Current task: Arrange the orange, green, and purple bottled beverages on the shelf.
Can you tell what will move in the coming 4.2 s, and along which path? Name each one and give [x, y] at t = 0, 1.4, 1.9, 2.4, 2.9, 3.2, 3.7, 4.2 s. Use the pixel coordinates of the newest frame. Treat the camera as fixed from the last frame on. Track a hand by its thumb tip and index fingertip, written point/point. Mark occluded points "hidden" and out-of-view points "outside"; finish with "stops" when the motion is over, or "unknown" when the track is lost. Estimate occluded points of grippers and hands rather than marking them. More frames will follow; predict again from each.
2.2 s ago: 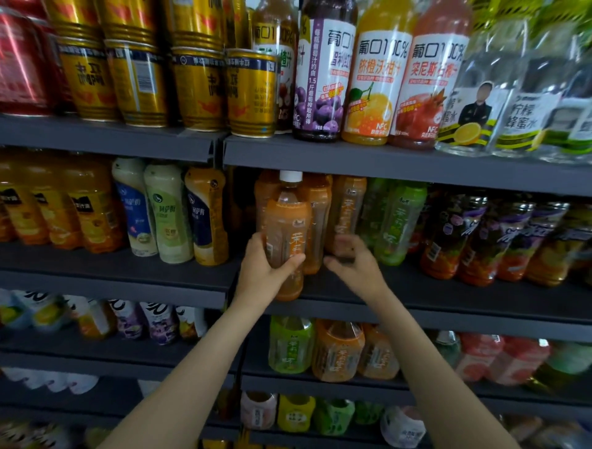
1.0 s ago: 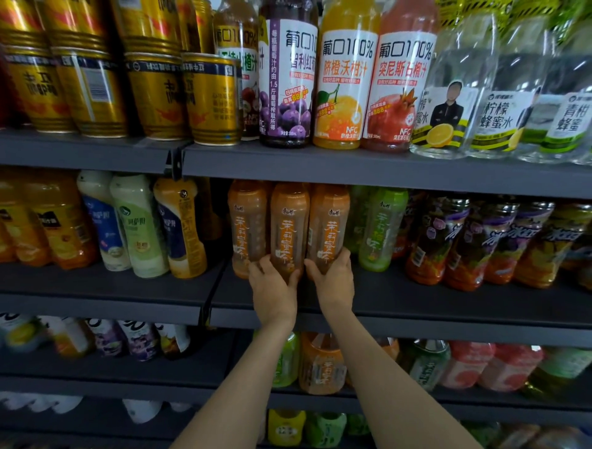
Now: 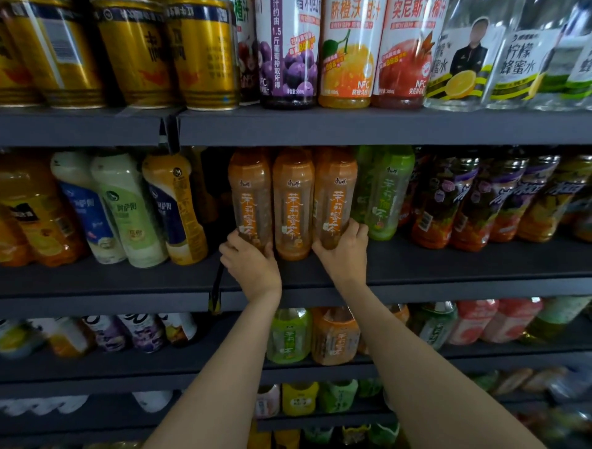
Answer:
green tea bottle: [388, 194] [346, 220] [331, 221] [365, 212] [364, 203] [363, 201] [374, 196] [372, 203]
green tea bottle: [364, 185] [364, 185] [363, 180] [390, 182] stops
purple-label iced tea bottle: [444, 201] [444, 201] [444, 201] [444, 201] [444, 201] [444, 201] [444, 199] [429, 202]
left hand: [265, 243]/[235, 233] [378, 230]/[350, 216] [361, 246]/[321, 222] [388, 241]/[349, 223] [355, 244]/[340, 230] [337, 249]/[321, 239] [401, 239]/[391, 221] [454, 221]/[424, 202]
right hand: [314, 237]/[346, 223] [376, 247]/[366, 223] [349, 206]/[370, 199] [379, 222]/[382, 210] [362, 240]/[373, 226] [361, 242]/[376, 224] [438, 233]/[445, 216] [456, 241]/[455, 209]

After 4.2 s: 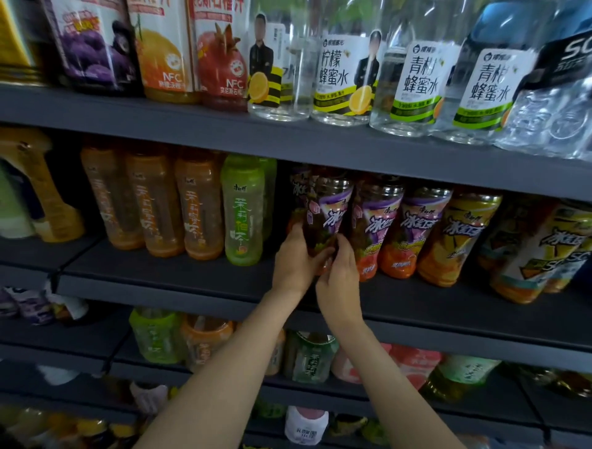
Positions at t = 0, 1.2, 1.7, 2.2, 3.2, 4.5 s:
purple-label iced tea bottle: [324, 220] [296, 220] stops
purple-label iced tea bottle: [373, 228] [373, 223] [353, 224] [349, 221] [343, 223] [340, 220]
purple-label iced tea bottle: hidden hidden [382, 211] [382, 211] [382, 212] [417, 209]
left hand: [333, 245]/[311, 219] [302, 248]/[287, 221] [301, 259]/[282, 225] [306, 260]/[280, 222] [299, 258]/[276, 223] [342, 257]/[319, 226]
right hand: [332, 267]/[339, 232] [345, 243]/[363, 228] [324, 254]/[357, 244] [321, 251]/[354, 245] [362, 234]/[391, 223] [397, 237]/[432, 230]

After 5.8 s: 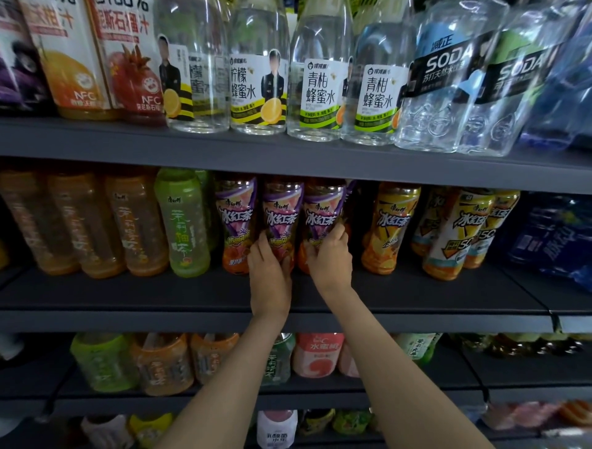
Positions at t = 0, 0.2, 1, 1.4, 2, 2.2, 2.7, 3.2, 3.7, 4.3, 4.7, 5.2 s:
purple-label iced tea bottle: [322, 223] [320, 223] [321, 223] [322, 222] [323, 222] [323, 224] [334, 223] stops
purple-label iced tea bottle: [348, 199] [348, 199] [348, 199] [348, 199] [353, 209] [365, 226] [312, 241] [287, 237] stops
purple-label iced tea bottle: hidden hidden hidden hidden hidden hidden [360, 204] [343, 200] [353, 211] stops
yellow-label iced tea bottle: [389, 228] [389, 228] [405, 225] stops
left hand: [285, 257]/[261, 229] [285, 258]/[262, 230] [333, 248]/[301, 226] [331, 248]/[300, 231] [330, 252]/[301, 233] [332, 251]/[302, 231] [336, 249]/[296, 229] [310, 252]/[268, 231] [313, 247]/[269, 228] [305, 246]/[266, 229] stops
right hand: [308, 240]/[333, 227] [308, 240]/[333, 224] [385, 243]/[411, 235] [394, 246]/[420, 227] [342, 226]/[359, 213] [351, 245]/[371, 230] [318, 275]/[316, 251] [336, 211]/[346, 209] [337, 233]/[355, 228] [339, 247]/[356, 229] stops

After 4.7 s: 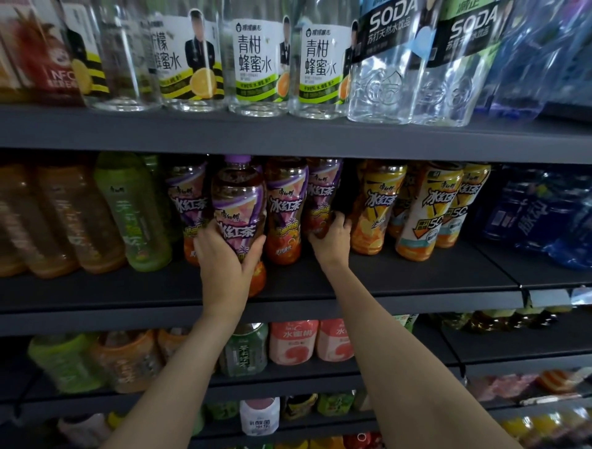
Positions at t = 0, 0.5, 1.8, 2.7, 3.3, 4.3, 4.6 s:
purple-label iced tea bottle: [240, 223] [240, 223] [327, 211] [326, 208] [322, 212] stops
white and yellow iced tea bottle: [428, 211] [428, 211] [428, 211] [428, 211] [432, 210] [391, 223] [384, 221]
white and yellow iced tea bottle: hidden hidden hidden hidden hidden [420, 197] [406, 194]
left hand: [264, 233]/[221, 218] [264, 235]/[221, 220] [293, 248]/[263, 232] [289, 252]/[263, 233] [393, 245]/[383, 224] [407, 249]/[382, 227] [397, 249]/[379, 224]
right hand: [309, 232]/[334, 212] [313, 231]/[332, 213] [310, 240]/[337, 227] [310, 242]/[335, 224] [419, 227]/[430, 217] [403, 221]/[421, 209] [395, 216]/[407, 207]

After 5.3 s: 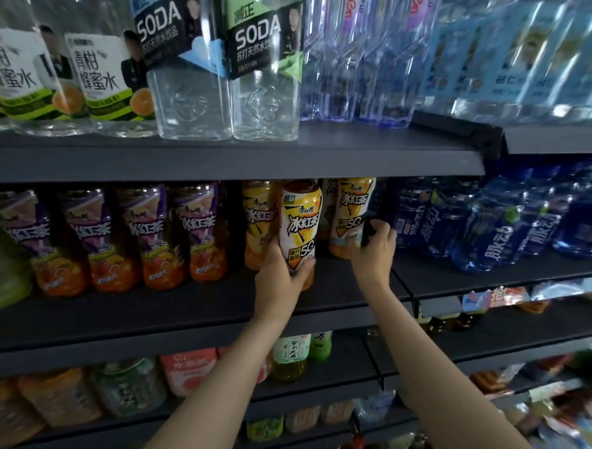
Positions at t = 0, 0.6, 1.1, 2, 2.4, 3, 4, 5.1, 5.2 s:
white and yellow iced tea bottle: [300, 233] [307, 222] [305, 222] [322, 198] [322, 198] [322, 198] [306, 222] [311, 223] [312, 223]
white and yellow iced tea bottle: [351, 217] [347, 217] [349, 221] [311, 236] [314, 236] [314, 236] [353, 220] [351, 222] [350, 223]
left hand: [312, 256]/[287, 236] [320, 248]/[296, 230] [315, 260]/[290, 234] [328, 261]/[298, 248] [329, 263]/[298, 248] [330, 262]/[297, 249] [316, 256]/[293, 245] [311, 260]/[296, 244] [316, 266]/[309, 247]
right hand: [349, 237]/[370, 224] [332, 248]/[354, 232] [333, 259]/[354, 242] [330, 229]/[345, 215] [323, 232]/[343, 218] [335, 237]/[355, 224] [339, 257]/[360, 232] [339, 265]/[357, 239] [352, 271]/[368, 243]

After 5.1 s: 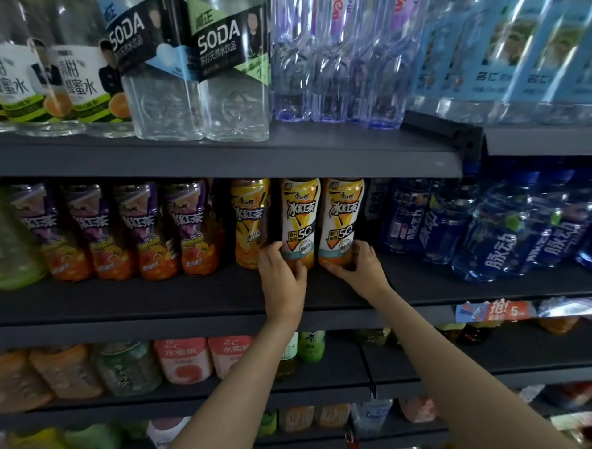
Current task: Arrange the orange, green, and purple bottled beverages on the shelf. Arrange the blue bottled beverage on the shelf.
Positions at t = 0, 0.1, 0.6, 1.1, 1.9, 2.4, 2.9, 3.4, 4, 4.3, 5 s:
blue sports drink bottle: [405, 216] [405, 216] [405, 216] [404, 203] [408, 202] hidden hidden hidden hidden hidden hidden
blue drink bottle with yellow fruit label: [448, 220] [448, 220] [448, 220] [451, 210] [438, 210] [408, 213] [404, 218] [405, 212] [400, 210] [401, 209] [421, 197]
blue drink bottle with lime label: [495, 229] [495, 229] [495, 229] [495, 229] [495, 229] [499, 225] [452, 218] [449, 208] [464, 210] stops
blue drink bottle with lime label: [536, 225] [536, 225] [536, 225] [536, 225] [536, 225] [536, 225] [536, 225] [536, 225] [536, 225] [529, 222] [444, 228]
left hand: [296, 260]/[283, 243] [300, 265]/[293, 246] [416, 248]/[401, 228] [407, 227]/[386, 214] [457, 242]/[428, 222] [435, 250]/[389, 235] [424, 255]/[388, 229] [423, 249]/[386, 235] [418, 242]/[382, 230] [420, 244]/[380, 229] [465, 236]/[430, 210]
right hand: [327, 266]/[349, 241] [339, 273]/[360, 246] [467, 240]/[478, 219] [450, 257]/[454, 220] [463, 253]/[450, 223] [495, 235]/[526, 214] [436, 243]/[459, 228] [431, 236]/[463, 219] [454, 235]/[468, 219] [514, 232]/[554, 221] [481, 238]/[492, 220]

